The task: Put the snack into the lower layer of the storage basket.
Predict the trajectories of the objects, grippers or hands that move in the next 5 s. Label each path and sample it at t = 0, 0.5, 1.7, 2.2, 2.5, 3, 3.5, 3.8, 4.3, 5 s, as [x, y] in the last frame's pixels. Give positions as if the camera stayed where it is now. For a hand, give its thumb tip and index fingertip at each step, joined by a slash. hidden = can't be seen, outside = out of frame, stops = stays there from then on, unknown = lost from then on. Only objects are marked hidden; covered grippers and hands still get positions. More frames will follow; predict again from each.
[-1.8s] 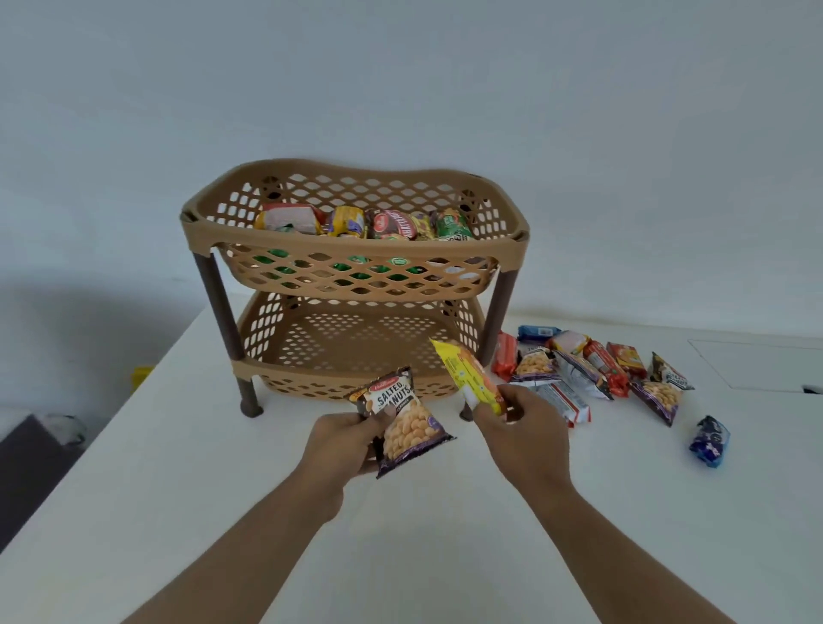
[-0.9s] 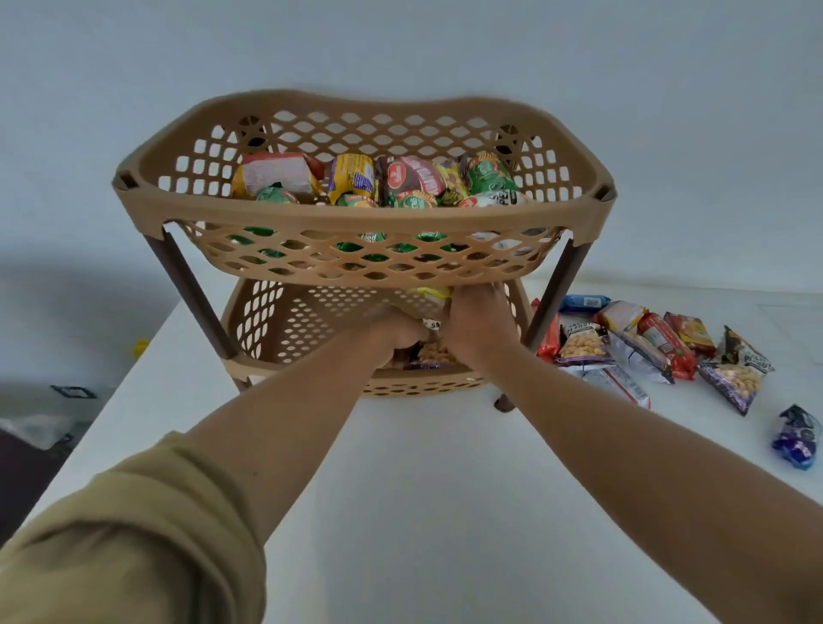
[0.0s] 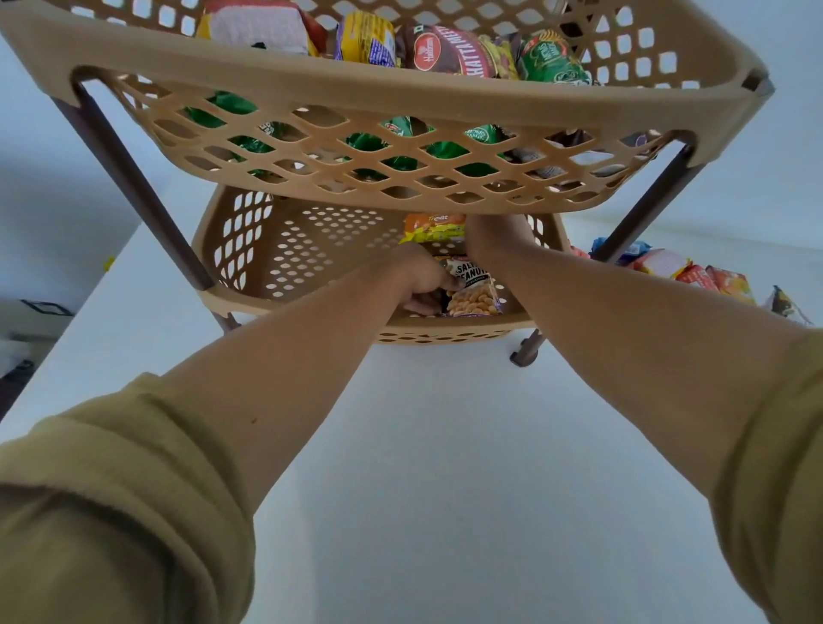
yellow-orange biscuit pack: [435, 229] [443, 232] [471, 239] stops
salted peanuts packet: [620, 297] [620, 297] [620, 297] [620, 297] [620, 297] [620, 297] [623, 297] [617, 303] [647, 306] [611, 364]
white and red snack pack: [653, 351] [653, 351] [653, 351] [653, 351] [653, 351] [657, 349] [649, 348] [650, 354] [662, 366] [628, 418]
left hand: [464, 285]/[447, 284] [469, 280]/[446, 272] [442, 350]/[423, 299] [560, 480]/[548, 419] [616, 464]/[596, 409] [666, 342]/[644, 299] [648, 336]/[645, 298] [632, 345]/[636, 321] [668, 327]/[665, 313] [597, 380]/[601, 376]
right hand: [474, 220]/[471, 218] [484, 222]/[481, 224] [523, 338]/[502, 318] [620, 473]/[622, 433] [673, 445]/[678, 411] [661, 367]/[679, 346] [648, 366]/[675, 339] [654, 376]/[678, 348] [671, 387]/[680, 364] [634, 448]/[639, 413]

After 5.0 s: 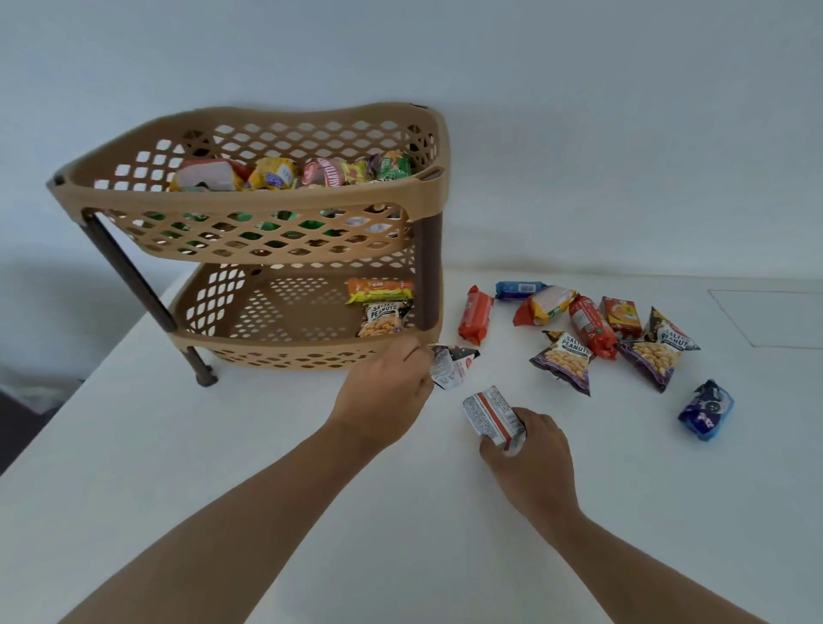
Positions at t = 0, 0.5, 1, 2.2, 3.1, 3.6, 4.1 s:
salted peanuts packet: [450, 365] [317, 341] [309, 321] [331, 322] [344, 328] [337, 329] [333, 329]
white and red snack pack: [494, 418] [410, 411] [378, 362] [359, 302] [319, 278] [325, 290] [324, 293]
left hand: [419, 372]/[421, 368] [278, 331]/[282, 331] [274, 303]/[275, 304] [317, 304]/[321, 303] [316, 312]/[322, 312] [309, 329]/[308, 315] [311, 335]/[322, 309]
right hand: [488, 439]/[503, 414] [396, 433]/[418, 403] [357, 383]/[386, 346] [341, 313]/[370, 290] [328, 281]/[337, 275] [329, 297]/[337, 275] [335, 298]/[340, 279]

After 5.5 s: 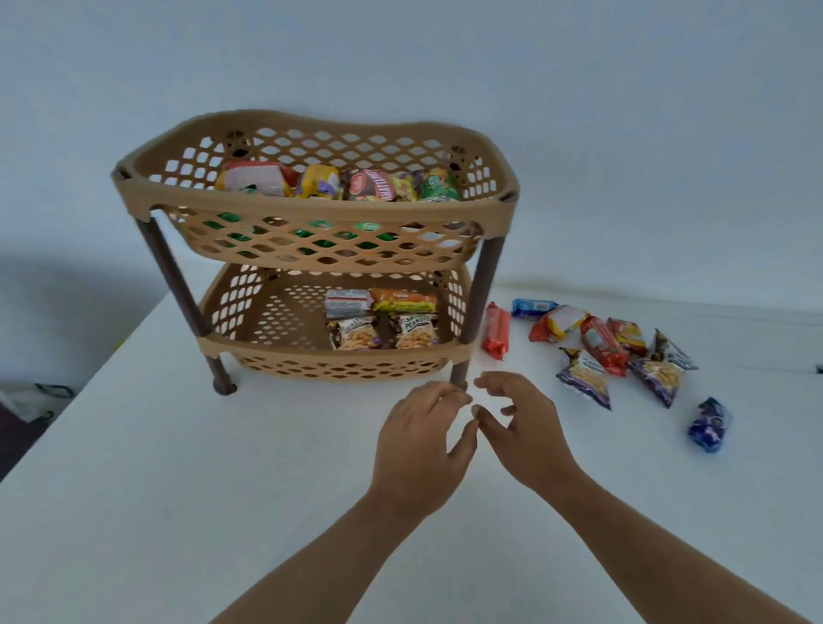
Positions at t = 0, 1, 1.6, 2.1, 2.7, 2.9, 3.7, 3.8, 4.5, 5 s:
salted peanuts packet: [585, 377] [590, 376] [590, 405] [570, 433] [528, 450] [488, 438] [273, 343] [274, 327] [309, 325] [308, 335]
red biscuit pack with white label: [603, 345] [603, 345] [596, 335] [591, 333] [590, 367] [568, 377] [358, 373] [354, 362] [326, 301] [294, 288]
left hand: [474, 423]/[469, 398] [591, 370]/[571, 381] [584, 406]/[577, 403] [564, 433]/[553, 432] [521, 455]/[507, 452] [478, 445]/[468, 440] [259, 349]/[254, 348] [261, 334]/[256, 332] [300, 331]/[294, 323] [281, 336]/[294, 317]
right hand: [473, 408]/[474, 383] [620, 371]/[620, 353] [604, 342]/[616, 336] [589, 348]/[616, 338] [603, 361]/[600, 368] [585, 372]/[574, 379] [350, 373]/[361, 363] [344, 361]/[359, 350] [316, 281]/[319, 271] [293, 291]/[301, 284]

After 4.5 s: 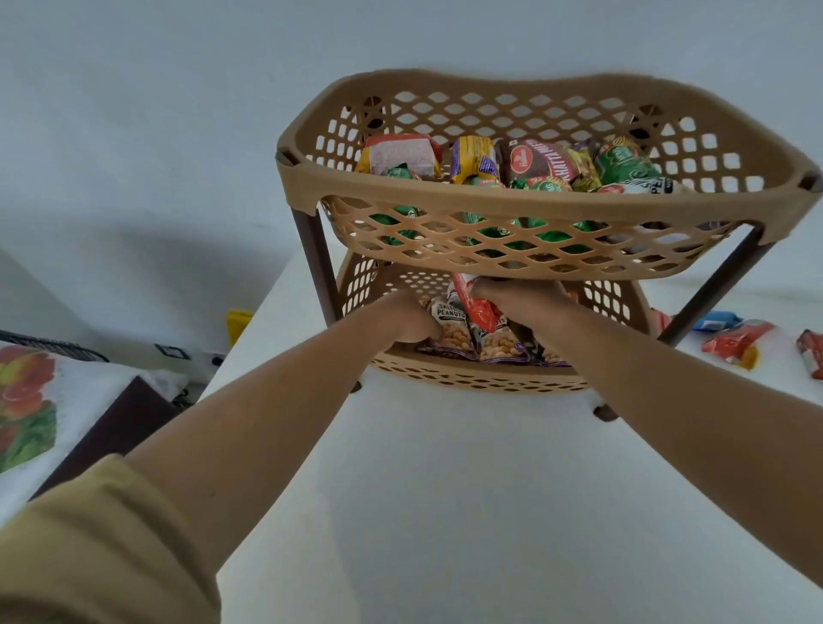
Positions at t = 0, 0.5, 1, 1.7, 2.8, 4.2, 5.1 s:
red biscuit pack with white label: [475, 302] [422, 279] [414, 288] [419, 289] [442, 294] stops
orange-red biscuit pack: [661, 322] [661, 322] [661, 322] [661, 322] [661, 322] [671, 323] [730, 317]
blue and purple cookie pack: [715, 322] [715, 322] [715, 322] [715, 322] [715, 322] [686, 319] [687, 300]
left hand: [439, 334]/[429, 322] [413, 336]/[422, 313] [411, 339]/[423, 318] [405, 342]/[428, 295] [583, 467]/[575, 413] [683, 344]/[649, 318] [738, 342]/[700, 298]
right hand: [468, 279]/[475, 268] [426, 285]/[430, 275] [429, 294]/[432, 292] [434, 297]/[436, 291] [637, 457]/[631, 428] [719, 326]/[702, 305] [713, 306]/[698, 299]

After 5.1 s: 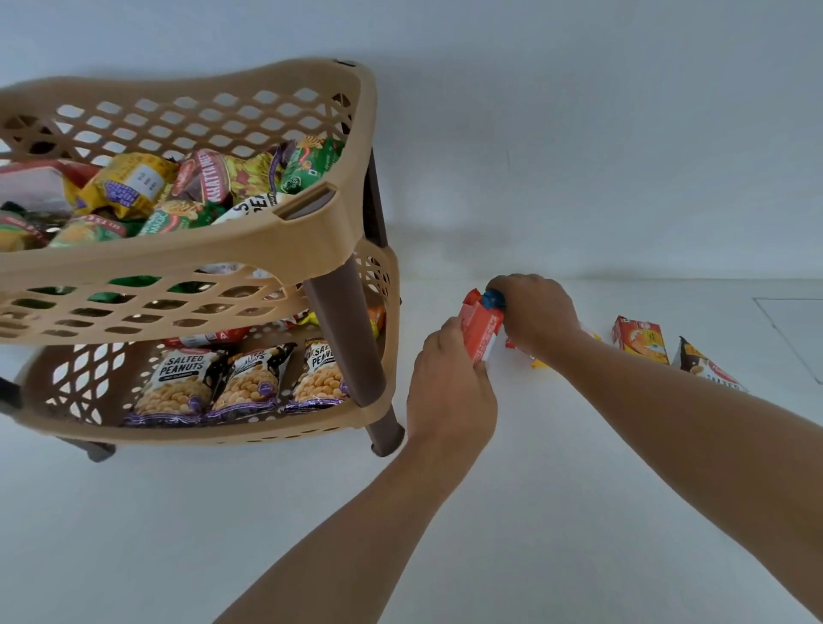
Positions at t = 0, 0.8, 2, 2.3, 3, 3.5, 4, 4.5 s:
orange-red biscuit pack: [478, 328] [238, 556] [47, 345] [87, 333] [145, 393] [184, 395] [155, 398] hidden
blue and purple cookie pack: [492, 300] [438, 468] [218, 490] [213, 412] [208, 345] [228, 341] [188, 331] [147, 318]
left hand: [490, 356]/[454, 308] [267, 575]/[215, 506] [64, 366]/[42, 330] [109, 362]/[95, 331] [141, 364]/[149, 327] [184, 364]/[218, 318] [151, 359]/[161, 347] [139, 363]/[146, 353]
right hand: [507, 306]/[494, 299] [440, 472]/[449, 462] [183, 492]/[183, 486] [173, 418]/[196, 390] [171, 351]/[175, 311] [196, 346]/[209, 306] [169, 310]/[169, 299] [125, 316]/[145, 313]

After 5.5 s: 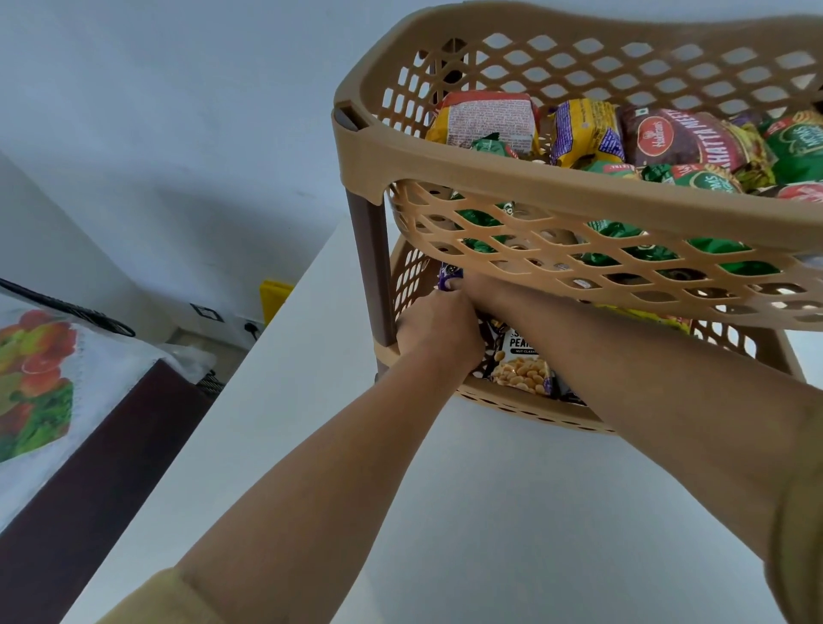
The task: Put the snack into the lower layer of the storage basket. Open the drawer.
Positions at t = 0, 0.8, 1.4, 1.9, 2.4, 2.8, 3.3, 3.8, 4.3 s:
left hand: [459, 324]/[452, 315] [463, 323]/[445, 307] [490, 277]/[472, 286] [585, 540]/[542, 470] outside/[657, 604] outside/[664, 614] outside outside outside
right hand: [449, 282]/[451, 284] [452, 281]/[456, 283] [517, 300]/[520, 267] [689, 580]/[695, 560] outside outside outside outside outside

